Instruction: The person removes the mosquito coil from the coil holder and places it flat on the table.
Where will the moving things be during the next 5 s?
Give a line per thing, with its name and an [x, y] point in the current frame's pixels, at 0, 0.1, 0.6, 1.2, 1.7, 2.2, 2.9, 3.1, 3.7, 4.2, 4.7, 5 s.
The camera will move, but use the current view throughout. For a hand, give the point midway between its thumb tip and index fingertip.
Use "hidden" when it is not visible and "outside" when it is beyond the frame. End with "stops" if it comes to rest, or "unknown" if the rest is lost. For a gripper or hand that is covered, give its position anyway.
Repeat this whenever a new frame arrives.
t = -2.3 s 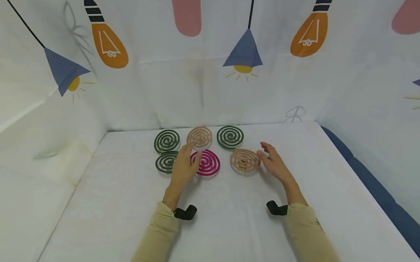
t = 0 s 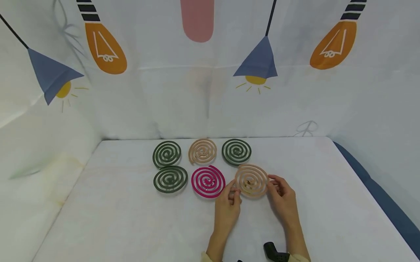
tan mosquito coil: [251, 180] [252, 180] [253, 180] [254, 178] [256, 176] [261, 172] [263, 170] [264, 170] [266, 169] [269, 169] stops
left hand: [238, 188] [239, 188] [239, 189] [241, 187] [244, 185] [247, 179] [248, 176] [249, 175] [252, 173] [253, 172] stops
right hand: [271, 181] [271, 182] [273, 182] [274, 181] [276, 180] [280, 179] [282, 178] [283, 178] [286, 178] [288, 177] stops

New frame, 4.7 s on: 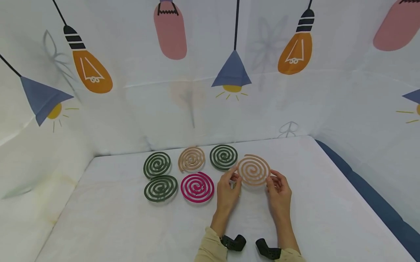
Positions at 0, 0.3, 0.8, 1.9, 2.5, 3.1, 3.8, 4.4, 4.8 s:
left hand: [240, 174] [241, 176] [241, 177] [243, 180] [243, 183] [243, 185] [243, 181] [243, 181] [241, 177]

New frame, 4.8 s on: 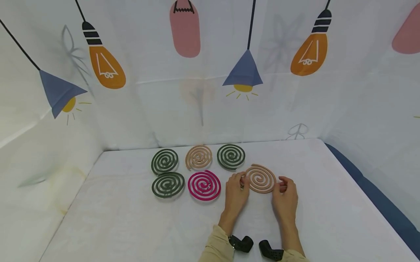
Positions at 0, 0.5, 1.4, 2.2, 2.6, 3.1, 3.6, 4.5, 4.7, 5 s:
left hand: [249, 177] [242, 172] [224, 159] [223, 156] [221, 157] [222, 160] [224, 160] [224, 158] stops
right hand: [282, 183] [282, 178] [261, 163] [248, 151] [244, 152] [242, 155] [242, 156] unknown

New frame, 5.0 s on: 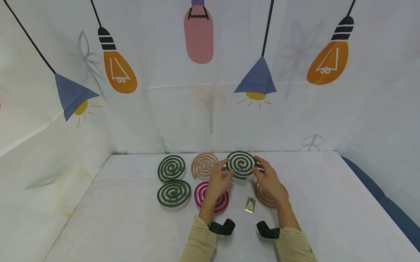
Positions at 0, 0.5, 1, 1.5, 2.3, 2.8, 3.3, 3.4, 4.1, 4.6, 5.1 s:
green mosquito coil: [241, 164] [243, 165] [246, 168] [249, 171] [253, 175] [260, 179] [264, 182] [265, 183] [271, 189] [273, 192] [274, 195]
left hand: [232, 166] [232, 166] [233, 168] [234, 168] [239, 171] [246, 175] [250, 178] [251, 179] [257, 185] [260, 189] [261, 194]
right hand: [256, 163] [259, 162] [263, 162] [266, 163] [270, 167] [273, 169] [276, 173] [277, 173] [282, 177] [283, 180] [284, 184]

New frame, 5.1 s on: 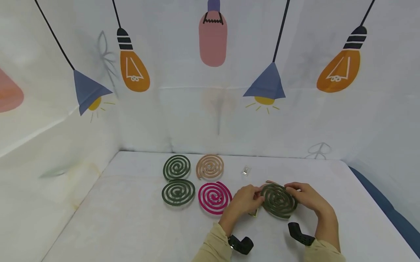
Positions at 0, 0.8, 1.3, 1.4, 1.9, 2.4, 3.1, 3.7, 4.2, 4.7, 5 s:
left hand: [265, 199] [266, 198] [266, 199] [266, 199] [266, 198] [257, 189] [223, 182] [202, 184] [199, 189] [200, 193] [201, 194]
right hand: [289, 190] [290, 191] [290, 192] [290, 192] [289, 188] [280, 178] [257, 179] [235, 185] [228, 192] [226, 196] [226, 196]

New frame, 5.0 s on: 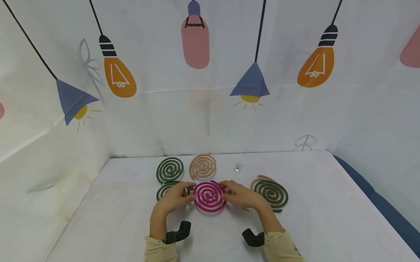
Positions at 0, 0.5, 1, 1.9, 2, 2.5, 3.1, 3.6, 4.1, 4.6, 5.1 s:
pink mosquito coil: [210, 196] [210, 196] [210, 196] [212, 192] [212, 191] [214, 189] [217, 188] [218, 188] [220, 186] [222, 185] [225, 185]
left hand: [196, 194] [197, 195] [197, 195] [199, 190] [200, 189] [202, 187] [204, 186] [205, 185] [206, 183] [209, 183] [212, 183]
right hand: [220, 194] [220, 193] [220, 192] [223, 188] [223, 187] [226, 185] [228, 183] [230, 182] [232, 181] [234, 180] [236, 179]

